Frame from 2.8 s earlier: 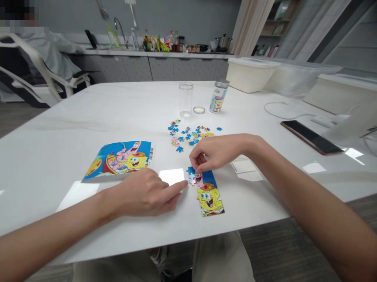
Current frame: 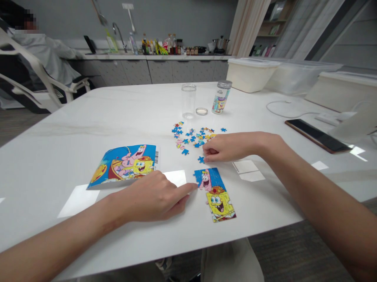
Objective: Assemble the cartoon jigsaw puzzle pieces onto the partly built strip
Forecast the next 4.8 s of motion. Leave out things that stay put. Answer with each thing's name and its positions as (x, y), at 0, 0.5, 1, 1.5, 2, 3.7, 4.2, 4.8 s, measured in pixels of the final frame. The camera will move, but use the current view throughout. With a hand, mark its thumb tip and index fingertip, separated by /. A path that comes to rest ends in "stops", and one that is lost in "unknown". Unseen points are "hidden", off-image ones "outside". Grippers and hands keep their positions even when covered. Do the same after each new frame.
pile of loose jigsaw pieces: (194, 136) (194, 136) (194, 136) (194, 136) (194, 136) (193, 139) (184, 142) (190, 142)
left hand: (186, 194)/(191, 189) (185, 194)/(194, 187) (201, 232)/(221, 205) (198, 228)/(216, 202) (198, 227)/(215, 197) (185, 143)/(181, 131) (182, 138)/(183, 135) unknown
right hand: (208, 161)/(215, 161) (207, 162)/(207, 160) (208, 163)/(208, 159) (207, 161)/(209, 157) (206, 156)/(205, 159) (204, 126)/(213, 119) (187, 137)/(186, 129) (208, 116)/(200, 124)

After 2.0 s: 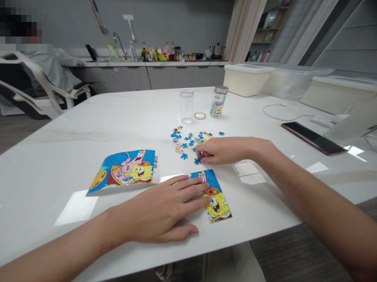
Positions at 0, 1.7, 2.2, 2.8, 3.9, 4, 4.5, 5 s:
pile of loose jigsaw pieces: (192, 140) (191, 143) (183, 146) (189, 145) (185, 143) (184, 143) (183, 143) (180, 143)
left hand: (197, 232)/(214, 201) (183, 147)/(180, 136) (181, 142)/(182, 139) unknown
right hand: (204, 160)/(203, 163) (203, 131)/(212, 123) (186, 142)/(184, 133) (206, 121)/(199, 128) (191, 157)/(183, 147) (191, 159)/(183, 149) (191, 155)/(184, 153) (191, 151)/(185, 151)

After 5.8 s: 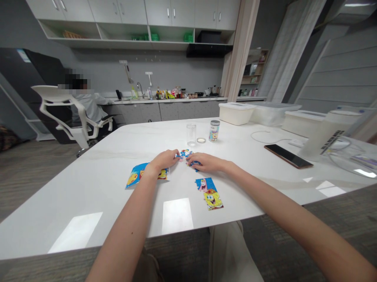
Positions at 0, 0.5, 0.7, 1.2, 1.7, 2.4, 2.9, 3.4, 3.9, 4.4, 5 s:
right hand: (192, 167)/(187, 167) (192, 167)/(189, 167) (192, 167)/(187, 166) (192, 168)/(188, 166) (192, 167)/(191, 167) (194, 161)/(190, 163) (196, 161)/(193, 162) (197, 161)/(194, 162) (196, 160)/(192, 163) (196, 161)/(193, 162) (192, 160)/(191, 157)

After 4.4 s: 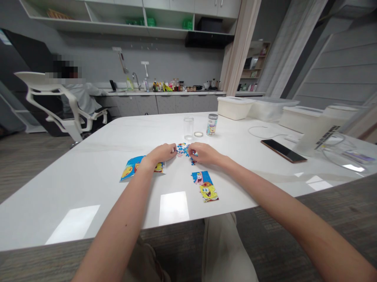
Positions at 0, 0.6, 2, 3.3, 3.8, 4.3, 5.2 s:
pile of loose jigsaw pieces: (186, 151) (188, 152) (196, 156) stops
left hand: (175, 152)/(176, 152) (177, 151)/(178, 149) (192, 142)/(188, 143) (191, 146)/(187, 140) (191, 142)/(187, 142) (194, 146)/(189, 143) (194, 147)/(188, 145)
right hand: (193, 154)/(190, 156) (188, 154)/(187, 150) (190, 149)/(191, 145) (190, 150)/(191, 143) (191, 144)/(193, 141) stops

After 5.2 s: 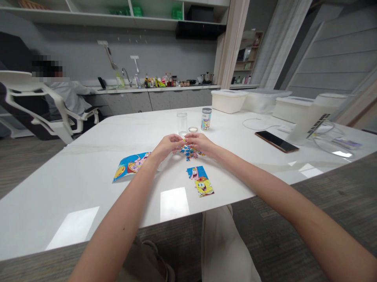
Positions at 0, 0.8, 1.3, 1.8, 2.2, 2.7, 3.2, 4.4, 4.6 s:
left hand: (188, 143)/(182, 142) (188, 140)/(184, 141) (187, 137)/(185, 140) (187, 141)/(182, 140) (188, 142)/(183, 140) (187, 141)/(183, 141) (189, 143)/(186, 142) (182, 140)/(177, 142) (179, 140)/(175, 141)
right hand: (184, 141)/(186, 137) (186, 141)/(188, 135) (185, 139)/(187, 135) (183, 140)/(186, 136) (184, 140)/(186, 136) (184, 140)/(187, 136) (185, 142)/(187, 136) (192, 151)/(191, 150) (195, 154)/(192, 155)

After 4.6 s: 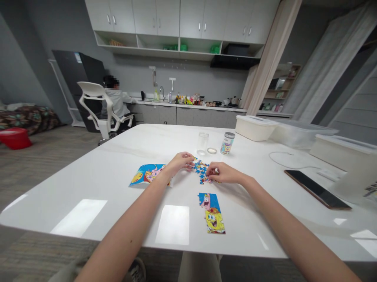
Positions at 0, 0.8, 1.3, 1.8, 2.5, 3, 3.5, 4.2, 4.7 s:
right hand: (211, 178)/(208, 178) (208, 176)/(210, 175) (220, 164)/(218, 166) (208, 171)/(207, 174) (204, 177)/(200, 176) (205, 173)/(206, 173) (208, 171)/(206, 170) (208, 170)/(204, 170) (206, 168)/(203, 166)

